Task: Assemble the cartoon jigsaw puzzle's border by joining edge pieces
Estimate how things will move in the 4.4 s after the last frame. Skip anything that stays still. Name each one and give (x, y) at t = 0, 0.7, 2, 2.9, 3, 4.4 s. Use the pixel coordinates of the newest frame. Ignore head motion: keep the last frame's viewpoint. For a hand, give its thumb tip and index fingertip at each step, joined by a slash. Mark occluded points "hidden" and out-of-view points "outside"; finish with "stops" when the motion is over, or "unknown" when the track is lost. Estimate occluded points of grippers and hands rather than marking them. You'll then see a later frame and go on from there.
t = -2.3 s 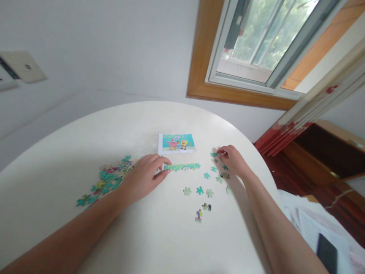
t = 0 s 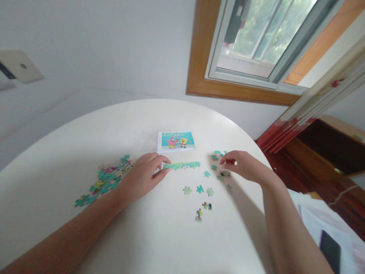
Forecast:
teal puzzle piece: (225, 152) (225, 152) (226, 153) (209, 158) (206, 162) (201, 164)
right hand: (229, 166)/(221, 167) (239, 165)/(233, 165) (228, 154)/(224, 148) (211, 157)/(211, 156) (208, 158)/(207, 159) (225, 152)/(220, 151)

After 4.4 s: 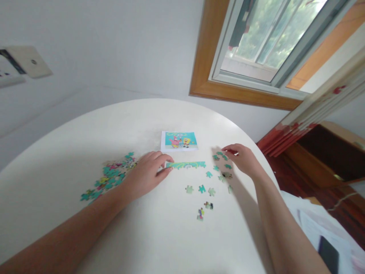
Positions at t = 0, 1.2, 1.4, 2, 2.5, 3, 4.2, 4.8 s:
teal corner puzzle piece: (209, 174) (209, 173) (212, 173) (211, 164) (207, 163) stops
right hand: (227, 153)/(222, 152) (218, 174)/(209, 173) (217, 176)/(211, 174) (213, 161)/(208, 162) (211, 162)/(204, 162) (211, 162)/(204, 163) (211, 163)/(206, 164) (221, 164)/(221, 167)

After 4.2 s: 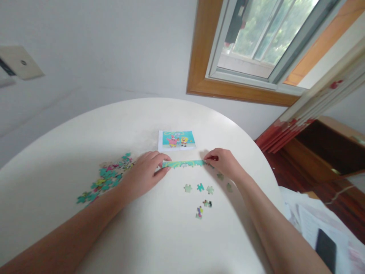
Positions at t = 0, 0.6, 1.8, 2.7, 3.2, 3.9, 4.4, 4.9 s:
teal puzzle piece: (217, 151) (217, 151) (217, 151) (217, 151) (218, 152) (218, 152) (211, 156) (205, 165)
right hand: (209, 161)/(204, 163) (219, 162)/(219, 166) (222, 169)/(219, 169) (225, 151)/(219, 148) (224, 153)/(220, 153) (219, 153)/(219, 153) (212, 155)/(210, 157) (206, 162)/(206, 161)

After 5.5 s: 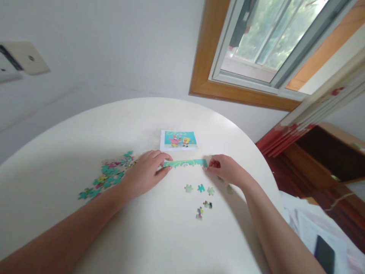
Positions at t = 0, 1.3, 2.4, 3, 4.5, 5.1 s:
right hand: (208, 169)/(212, 172) (211, 170)/(210, 171) (209, 168)/(205, 162) (228, 163)/(224, 164) stops

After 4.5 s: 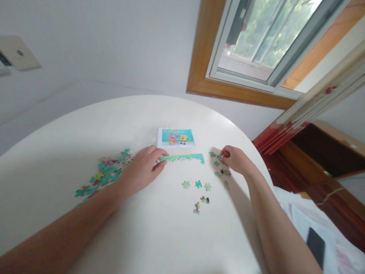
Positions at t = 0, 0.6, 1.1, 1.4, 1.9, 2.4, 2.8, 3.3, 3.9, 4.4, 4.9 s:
teal puzzle piece: (216, 163) (216, 163) (216, 163) (215, 165) (205, 168) stops
teal puzzle piece: hidden (226, 164) (226, 164) (226, 164) (226, 164) (226, 164) (226, 164) (226, 164) (226, 164) (226, 161) (208, 171)
right hand: (223, 160)/(221, 157) (224, 158)/(221, 158) (221, 165)/(221, 165) (219, 167)/(216, 166) (212, 169)/(207, 168) (210, 168)/(206, 167) (212, 167)/(207, 167) (222, 155)/(218, 157) (231, 167)/(229, 165) (229, 163)/(226, 161) (209, 169)/(208, 170)

